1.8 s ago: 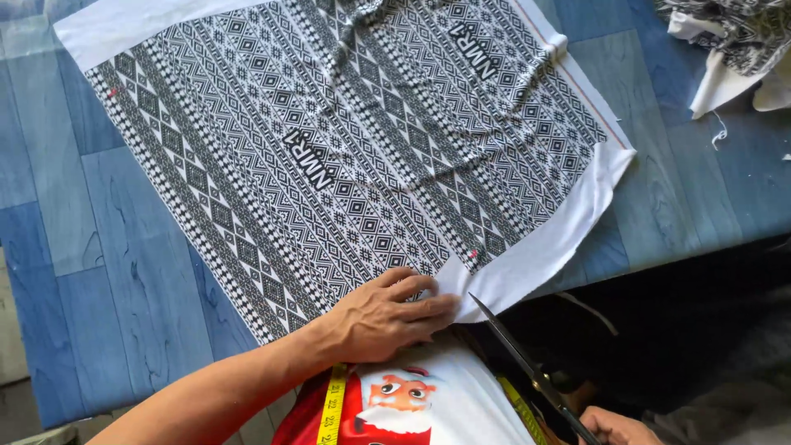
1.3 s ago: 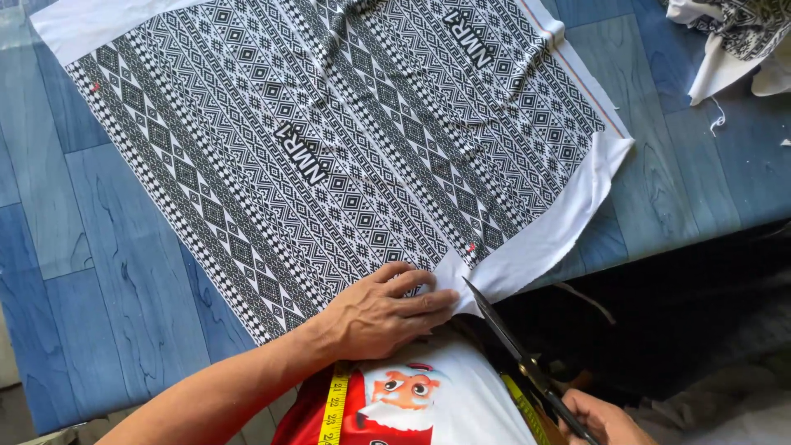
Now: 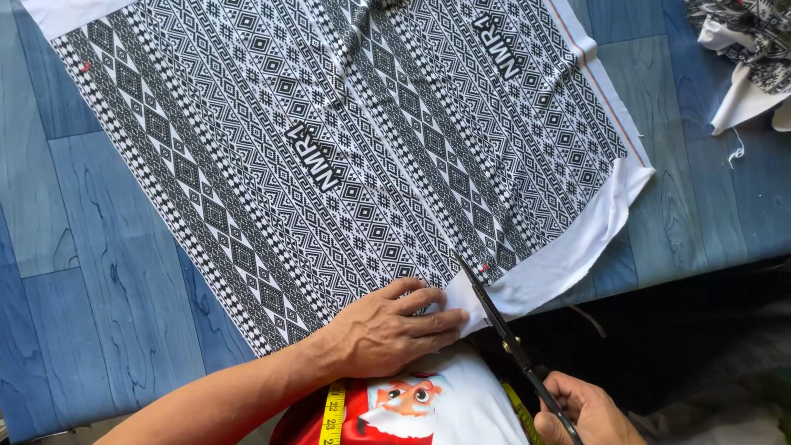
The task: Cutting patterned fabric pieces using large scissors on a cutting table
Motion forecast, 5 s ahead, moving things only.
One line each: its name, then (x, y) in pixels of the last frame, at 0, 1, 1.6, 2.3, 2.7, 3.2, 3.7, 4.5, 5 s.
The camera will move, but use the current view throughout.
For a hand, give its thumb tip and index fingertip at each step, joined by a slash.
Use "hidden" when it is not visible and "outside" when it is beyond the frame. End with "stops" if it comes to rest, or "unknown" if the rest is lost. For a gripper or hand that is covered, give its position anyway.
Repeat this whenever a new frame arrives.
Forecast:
large black scissors: (512, 342) (505, 316) (496, 297) (485, 280) (489, 276) (488, 281) (485, 280) (474, 264) (466, 248)
black-and-white patterned fabric panel: (250, 171) (252, 170) (261, 171) (260, 175) (270, 188) (264, 181) stops
black-and-white patterned fabric panel with tapered corner: (491, 130) (484, 118) (481, 114) (467, 110) (469, 108) (468, 105) (469, 100) (462, 95) (459, 94)
left hand: (435, 345)/(456, 334) (430, 345)/(454, 335) (430, 345)/(453, 336) (430, 355)/(442, 345) (246, 113)/(207, 53) (237, 117)/(196, 58) stops
right hand: (534, 416)/(550, 416) (527, 388)/(541, 385) (512, 368)/(531, 365) (503, 347)/(513, 349) (528, 344)/(513, 339) (515, 350)/(515, 345) (508, 353)/(509, 345) (500, 330)/(502, 330) (494, 310)/(497, 314)

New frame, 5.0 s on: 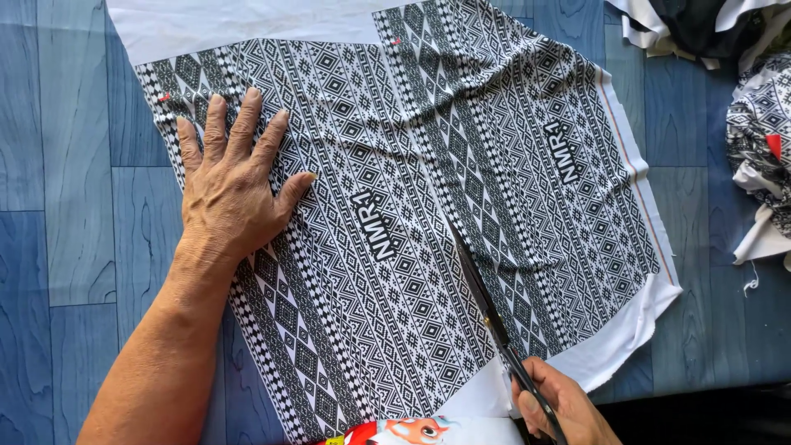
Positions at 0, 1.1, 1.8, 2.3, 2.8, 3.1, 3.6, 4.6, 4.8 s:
large black scissors: (496, 324) (485, 302) (474, 279) (465, 261) (461, 256) (454, 236) (452, 230) (440, 209) (440, 208)
black-and-white patterned fabric panel with tapered corner: (534, 195) (529, 188) (525, 186) (526, 184) stops
right hand: (520, 397)/(518, 396) (511, 373)/(503, 374) (499, 344)/(489, 352) (492, 322)/(481, 335) (485, 319)/(477, 329) (484, 295)/(470, 307) (479, 287)/(469, 300) (465, 269)/(453, 285) (463, 272)/(463, 284)

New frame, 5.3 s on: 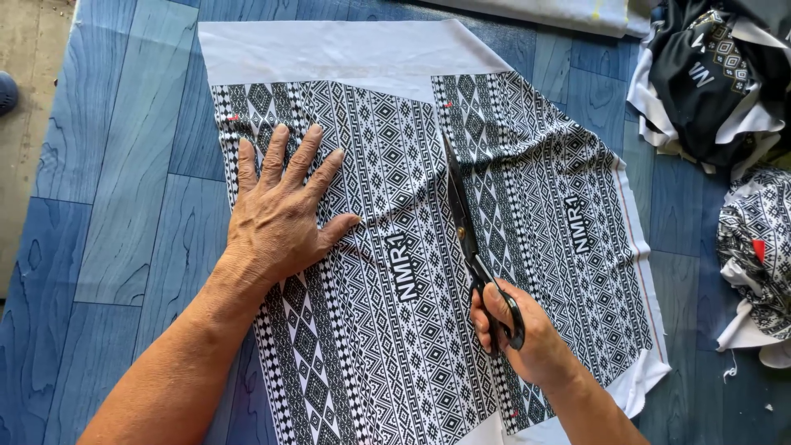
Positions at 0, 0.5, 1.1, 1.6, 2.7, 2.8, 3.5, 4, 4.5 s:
large black scissors: (467, 235) (463, 222) (459, 201) (456, 185) (426, 135) (422, 173) outside outside (548, 367)
black-and-white patterned fabric panel: (353, 266) (354, 266) (356, 268) (359, 268) (369, 265) (364, 281) (601, 337) (732, 245) (732, 245)
black-and-white patterned fabric panel with tapered corner: (548, 245) (547, 243) (547, 242) (545, 245) (571, 247) (571, 247) (571, 247) (571, 247) (492, 337)
left hand: (358, 220)/(341, 152) (359, 221)/(342, 151) (360, 221)/(342, 150) (360, 223)/(341, 151) (366, 279)/(352, 214) (354, 311)/(342, 252) outside (675, 286)/(692, 218) (426, 285)/(422, 248)
right hand: (489, 288)/(473, 305) (484, 271)/(469, 291) (483, 247)/(468, 270) (475, 226)/(466, 250) (434, 162)/(451, 183) (415, 201)/(444, 209) outside outside (541, 430)/(551, 413)

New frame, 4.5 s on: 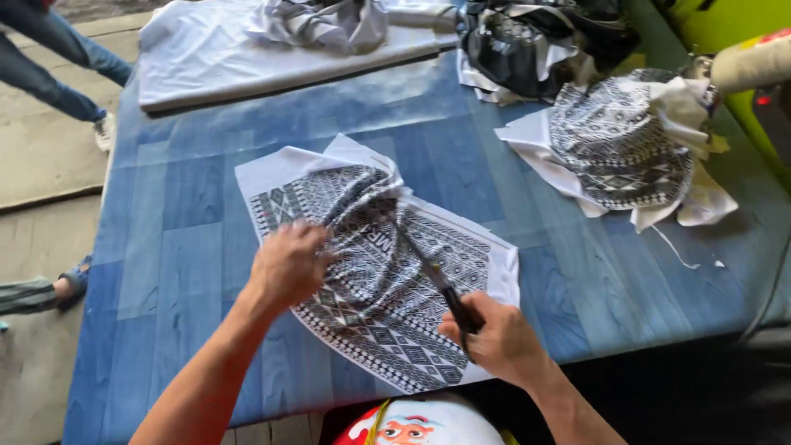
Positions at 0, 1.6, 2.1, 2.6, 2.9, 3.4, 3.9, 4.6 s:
large black scissors: (439, 278) hidden hidden hidden (529, 412) (523, 407) (512, 396) (503, 380)
black-and-white patterned fabric panel with tapered corner: (381, 266) (296, 244) (307, 252) (307, 253) (305, 251) (299, 249) (295, 248) (291, 252)
left hand: (336, 252)/(331, 231) (399, 392)/(412, 373) (456, 373)/(448, 345) (453, 363)/(457, 356) (456, 368)/(460, 356) (455, 367)/(456, 357) stops

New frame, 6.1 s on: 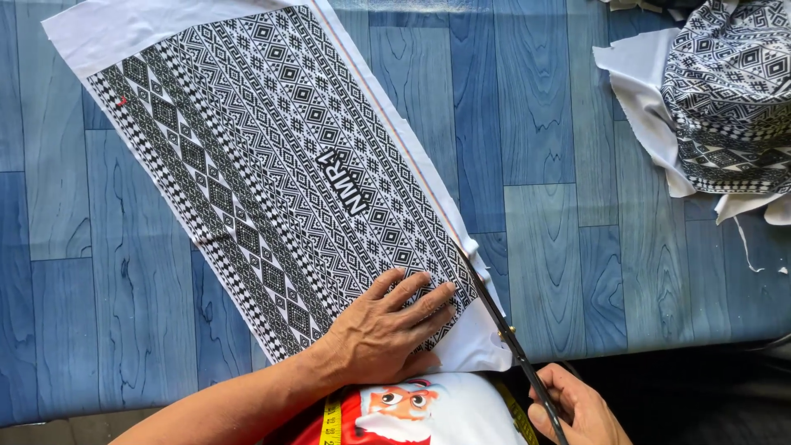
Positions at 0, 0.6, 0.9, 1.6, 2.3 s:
large black scissors: (508, 335) (502, 323) (498, 314) (488, 301) (481, 283)
right hand: (530, 408)/(535, 403) (518, 396)/(530, 394) (518, 385)/(527, 385) (506, 371)/(516, 374) (496, 349)/(506, 353)

